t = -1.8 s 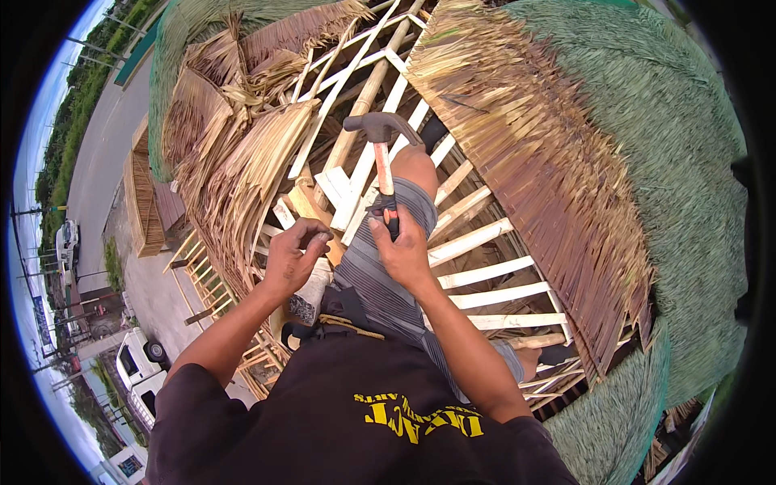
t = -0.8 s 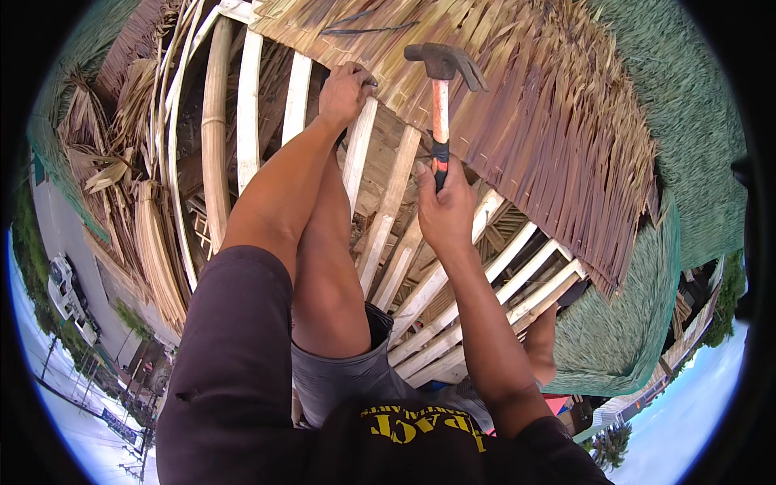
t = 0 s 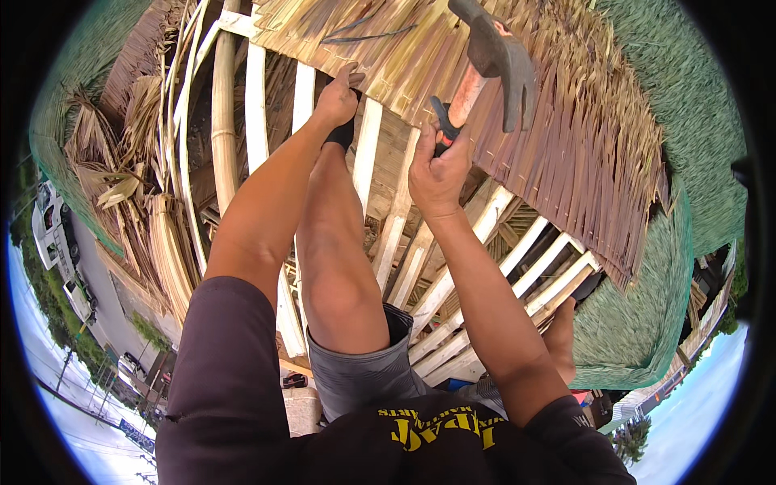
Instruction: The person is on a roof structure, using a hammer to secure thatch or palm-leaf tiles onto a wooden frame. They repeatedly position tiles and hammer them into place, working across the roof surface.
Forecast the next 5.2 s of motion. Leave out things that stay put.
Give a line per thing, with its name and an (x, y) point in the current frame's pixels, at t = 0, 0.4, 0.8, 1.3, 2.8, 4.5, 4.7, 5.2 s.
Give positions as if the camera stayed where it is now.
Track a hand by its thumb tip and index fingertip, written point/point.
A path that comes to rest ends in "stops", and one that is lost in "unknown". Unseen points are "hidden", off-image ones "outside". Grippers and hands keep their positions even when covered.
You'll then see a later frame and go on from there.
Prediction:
claw hammer with orange and black handle: (469, 87) (494, 152) (533, 239) (548, 212) (588, 198) (301, 385) (303, 382) (490, 401)
left hand: (350, 93)/(357, 71) (441, 180)/(445, 169) (501, 247)/(500, 244) (501, 180)/(502, 174) (476, 161)/(459, 160) (319, 427)/(316, 419) (316, 431)/(311, 424) (429, 422)/(432, 413)
right hand: (416, 133)/(428, 138) (460, 178)/(465, 188) (512, 239)/(506, 251) (535, 249)/(530, 251) (562, 239)/(558, 240) (337, 402)/(351, 386) (336, 401)/(351, 384) (446, 436)/(450, 417)

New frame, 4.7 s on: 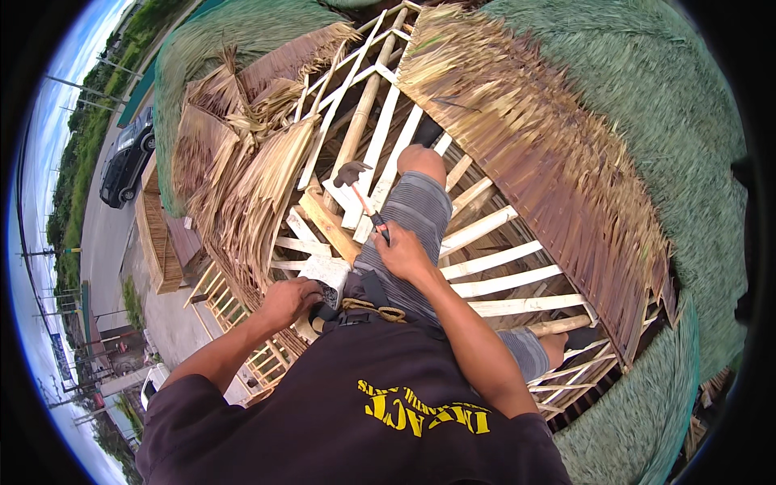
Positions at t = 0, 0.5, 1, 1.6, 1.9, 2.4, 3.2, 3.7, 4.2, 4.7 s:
claw hammer with orange and black handle: (365, 202) (494, 195) (585, 273) (568, 303) (606, 308) (609, 295) (586, 310) (607, 318) (587, 311) (588, 302)
left hand: (319, 296)/(317, 291) (451, 223)/(454, 222) (540, 257)/(538, 255) (563, 268)/(563, 266) (579, 285)/(581, 282) (588, 274)/(588, 271) (574, 293)/(574, 291) (573, 287)/(578, 284) (573, 288)/(581, 284) (569, 304)/(569, 301)
right hand: (374, 235)/(388, 238) (462, 231)/(465, 234) (562, 281)/(558, 288) (554, 313)/(551, 317) (588, 309)/(585, 313) (596, 296)/(592, 301) (578, 328)/(579, 333) (593, 323)/(592, 330) (576, 329)/(578, 335) (577, 307)/(570, 313)

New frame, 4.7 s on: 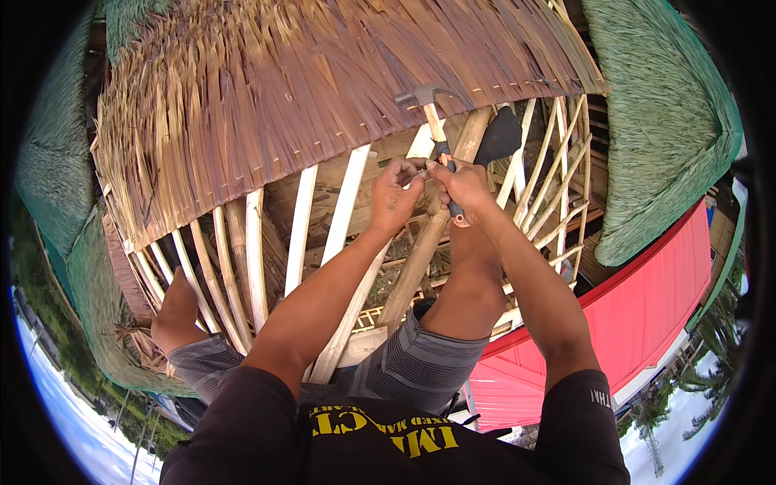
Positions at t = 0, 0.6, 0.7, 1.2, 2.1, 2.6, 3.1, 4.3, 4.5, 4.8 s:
claw hammer with orange and black handle: (436, 131) (346, 113) (335, 121) (316, 116) (227, 270) (180, 423) (192, 425) (216, 194) (225, 177) (207, 169)
left hand: (419, 171)/(414, 167) (366, 140)/(364, 135) (367, 140)/(364, 136) (362, 150)/(356, 134) (204, 286)/(205, 259) (284, 422)/(285, 419) (277, 433)/(274, 432) (308, 159)/(307, 153) (318, 163)/(315, 155) (312, 173)/(299, 154)
right hand: (430, 162)/(434, 176) (403, 178)/(414, 181) (401, 182)/(411, 184) (393, 179)/(406, 178) (294, 251)/(313, 250) (228, 388)/(240, 375) (238, 389)/(248, 376) (343, 210)/(358, 213) (336, 206)/(346, 205) (325, 200)/(337, 196)

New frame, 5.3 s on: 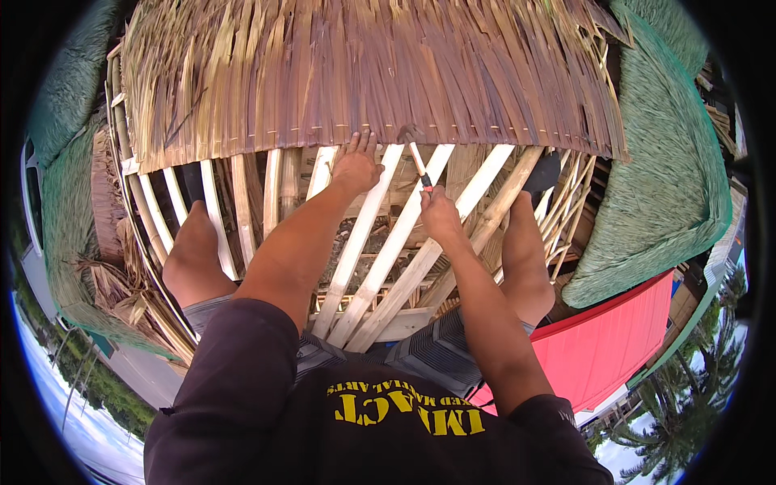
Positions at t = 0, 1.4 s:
claw hammer with orange and black handle: (418, 161) (247, 192)
left hand: (380, 168)/(370, 135) (292, 278)/(302, 272)
right hand: (427, 181)/(435, 183) (342, 243)/(345, 235)

